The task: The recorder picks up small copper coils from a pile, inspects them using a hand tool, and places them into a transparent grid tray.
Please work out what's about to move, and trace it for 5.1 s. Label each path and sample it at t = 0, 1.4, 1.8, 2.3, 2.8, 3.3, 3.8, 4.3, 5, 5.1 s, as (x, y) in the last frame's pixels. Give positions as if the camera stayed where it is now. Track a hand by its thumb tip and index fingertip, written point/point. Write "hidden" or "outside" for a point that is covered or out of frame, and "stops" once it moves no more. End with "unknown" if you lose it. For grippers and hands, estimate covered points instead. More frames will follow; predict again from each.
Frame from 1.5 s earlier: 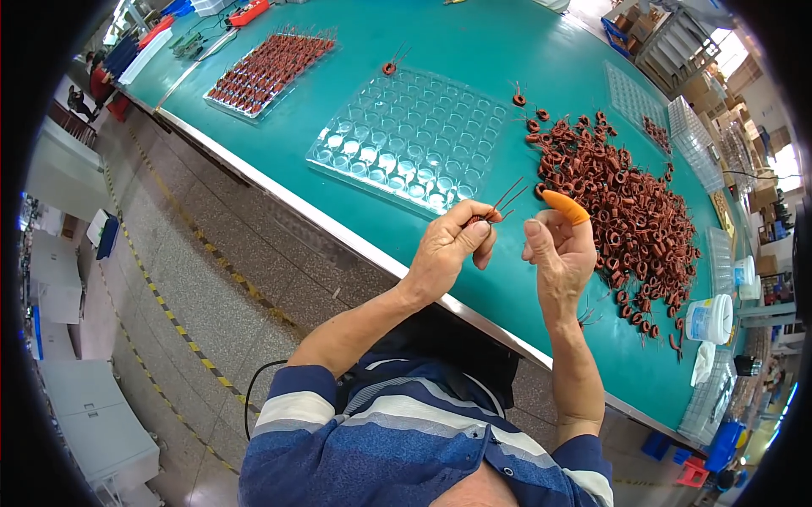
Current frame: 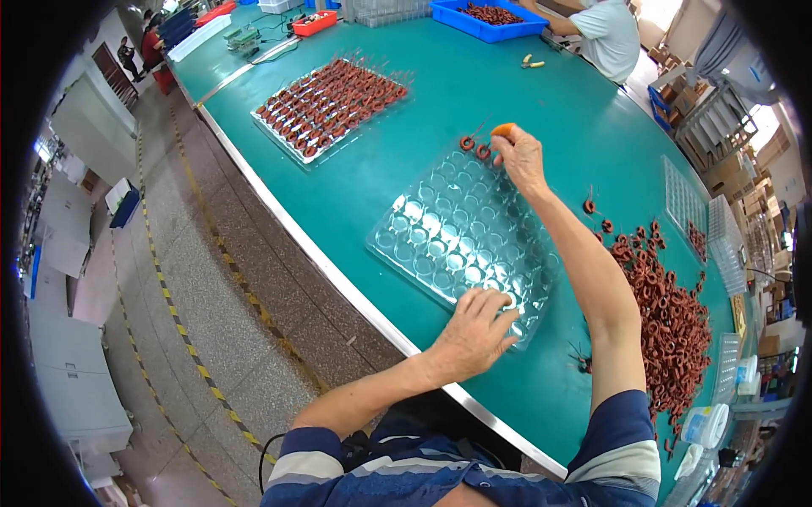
copper coil with wire leads: hidden (547, 302) (555, 369) (545, 354) (553, 346) (523, 310) (529, 318) (522, 331) stops
left hand: (511, 340)/(516, 312) (568, 375)/(580, 365) (554, 425)/(569, 421) (545, 421)/(552, 421) (539, 430)/(544, 426) (559, 388)/(563, 367) (561, 397)/(567, 375) (553, 409)/(557, 391) (548, 395)/(554, 389) (545, 397)/(553, 389)
right hand: (496, 135)/(495, 133) (606, 360)/(599, 324) (572, 426)/(583, 428) (547, 448)/(555, 447) (572, 404)/(559, 401) (584, 378)/(563, 368) (597, 387)/(577, 378) (591, 396)/(582, 379) (574, 382)/(568, 375) (575, 381)/(567, 375)

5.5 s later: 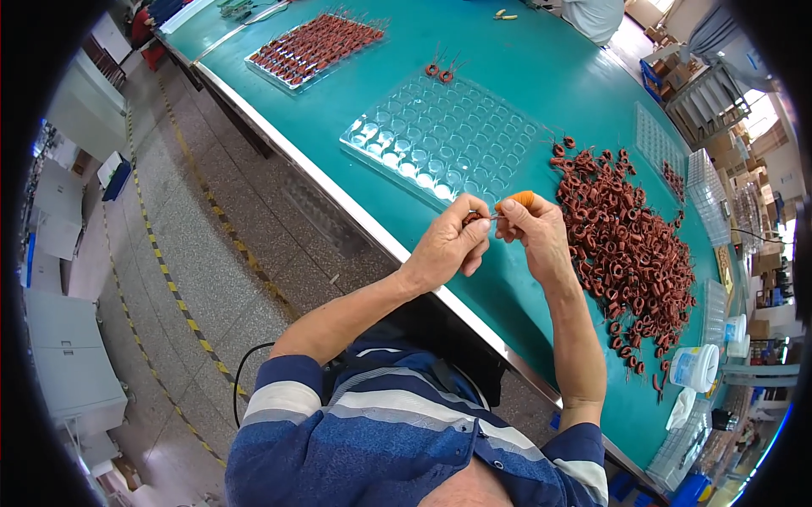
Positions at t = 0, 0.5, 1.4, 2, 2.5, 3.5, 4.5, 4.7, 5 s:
copper coil with wire leads: (475, 221) (471, 207) (486, 200) (460, 198) (434, 186) (452, 91) stops
copper coil with wire leads: hidden hidden hidden hidden hidden hidden (525, 184) (522, 200) (521, 251)
left hand: (483, 217)/(485, 220) (480, 209)/(476, 206) (492, 203)/(496, 194) (449, 188)/(465, 193) (436, 177)/(441, 172) (466, 184)/(470, 174) (511, 165)/(530, 174) (520, 181)/(536, 190) (525, 231)/(532, 245)
right hand: (506, 197)/(499, 208) (497, 202)/(493, 219) (511, 199)/(510, 210) (464, 185)/(472, 191) (463, 173)/(473, 161) (461, 58)/(468, 49) (547, 173)/(547, 163) (553, 193)/(546, 179) (547, 234)/(540, 231)

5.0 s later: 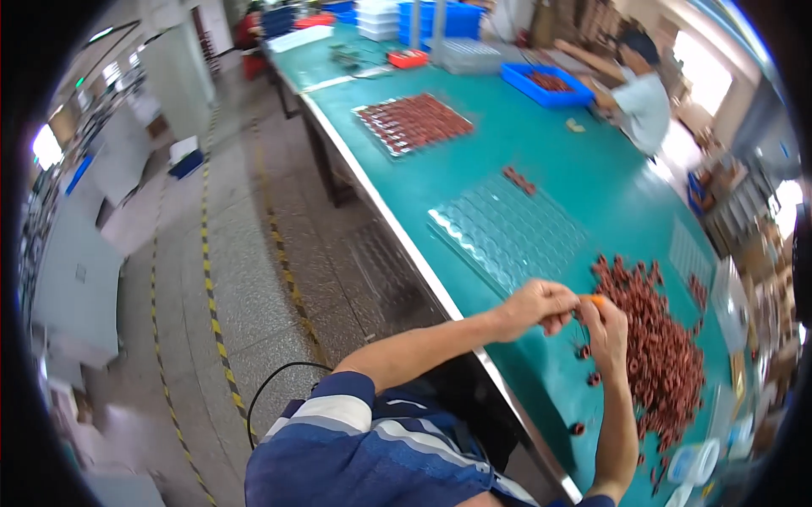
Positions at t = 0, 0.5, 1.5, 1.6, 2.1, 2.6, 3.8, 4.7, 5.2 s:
copper coil with wire leads: (567, 311) (559, 316) (542, 274) (542, 274) (549, 274) (554, 293) (560, 328) (563, 303) (561, 324)
left hand: (573, 295)/(575, 307) (569, 292)/(569, 304) (551, 270)/(552, 271) (554, 275)/(555, 276) (560, 283)/(565, 274) (568, 276)/(567, 296) (556, 346)/(558, 332) (573, 297)/(578, 294) (568, 326)/(572, 326)
right hand: (586, 300)/(581, 299) (587, 306)/(583, 303) (572, 280)/(556, 279) (573, 283)/(556, 286) (594, 280)/(575, 293) (590, 283)/(579, 288) (575, 327)/(567, 334) (582, 298)/(577, 307) (585, 325)/(584, 314)

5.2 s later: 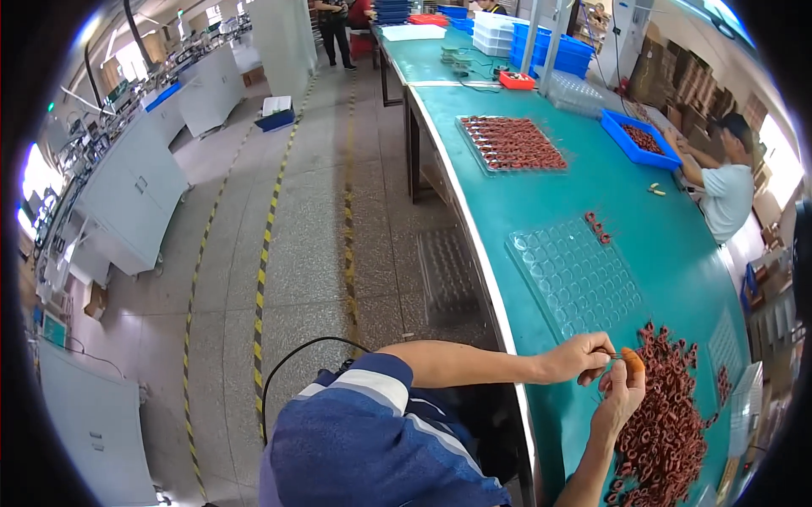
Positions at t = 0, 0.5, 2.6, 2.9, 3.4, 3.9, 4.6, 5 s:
copper coil with wire leads: (599, 357) (582, 339) (604, 232) (618, 259) (607, 228) (614, 223) stops
left hand: (608, 356)/(610, 358) (599, 328)/(600, 330) (580, 292)/(584, 279) (571, 321)/(571, 309) (590, 293)/(594, 284) (613, 309)/(616, 302) (630, 332)/(626, 318) (646, 420)/(637, 431)
right hand: (622, 359)/(623, 351) (615, 334)/(623, 325) (624, 215)/(622, 216) (627, 235)/(625, 237) (635, 223)/(637, 223) (654, 395)/(664, 394) (641, 450)/(648, 454) (649, 432)/(670, 429)

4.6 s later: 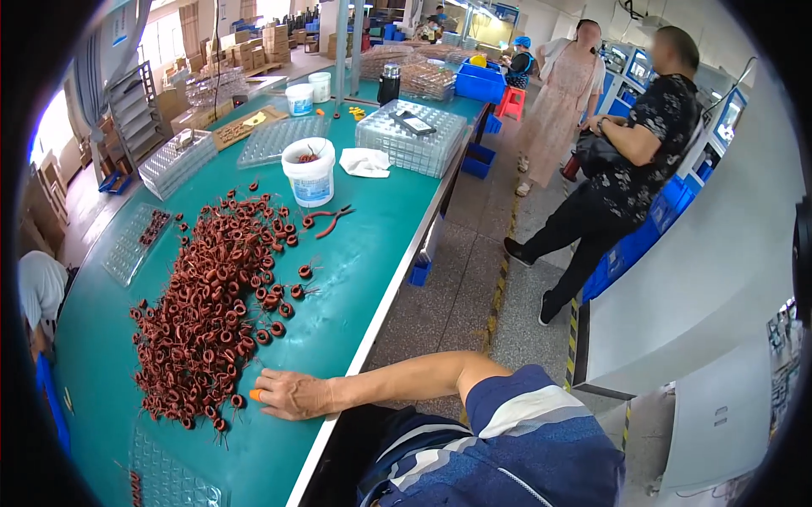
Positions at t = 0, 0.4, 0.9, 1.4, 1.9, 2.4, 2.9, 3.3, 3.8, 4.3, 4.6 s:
copper coil with wire leads: hidden hidden hidden hidden (286, 489) (275, 496) (269, 494) (264, 497) (266, 496) (262, 478) (242, 493)
left hand: outside (245, 479)/(258, 456) (268, 460)/(267, 443) (269, 483)/(276, 478) outside outside outside outside outside outside (240, 495)/(231, 484)
right hand: (267, 412)/(264, 400) (251, 478)/(225, 455) (270, 488)/(240, 460) (277, 489)/(265, 487) outside outside outside outside outside outside (235, 477)/(240, 482)

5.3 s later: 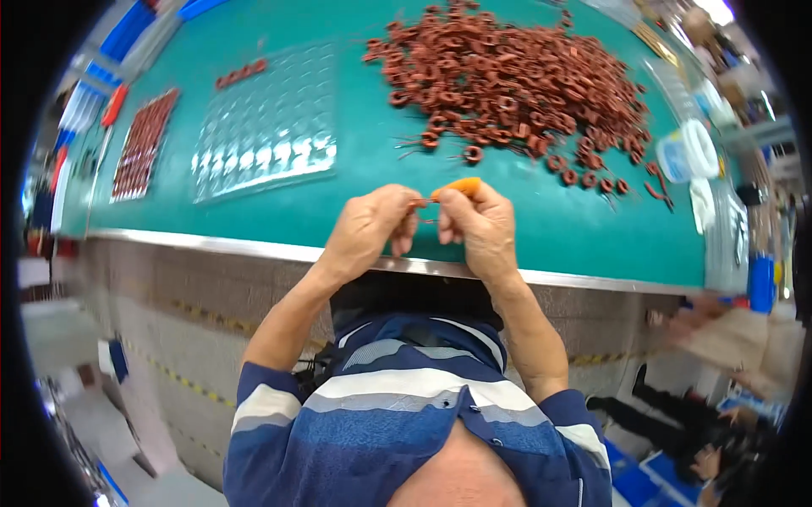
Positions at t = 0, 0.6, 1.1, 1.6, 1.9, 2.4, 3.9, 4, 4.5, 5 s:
copper coil with wire leads: (411, 207) (365, 222) (363, 218) (374, 223) (377, 214) (363, 220) (323, 237) (311, 235) (256, 178) (246, 85)
left hand: (405, 193)/(422, 202) (359, 227)/(375, 227) (357, 225)/(357, 213) (372, 251)/(366, 220) (360, 228)/(368, 209) (350, 223)/(369, 218) (295, 243)/(304, 236) (290, 243)/(298, 236) (230, 235)/(212, 210) (244, 204)/(226, 183)
right hand: (446, 189)/(438, 196) (387, 213)/(390, 206) (370, 215)/(369, 226) (375, 215)/(384, 224) (389, 209)/(392, 217) (367, 215)/(377, 210) (330, 213)/(339, 201) (327, 211)/(339, 185) (225, 164)/(225, 155) (231, 71)/(233, 66)

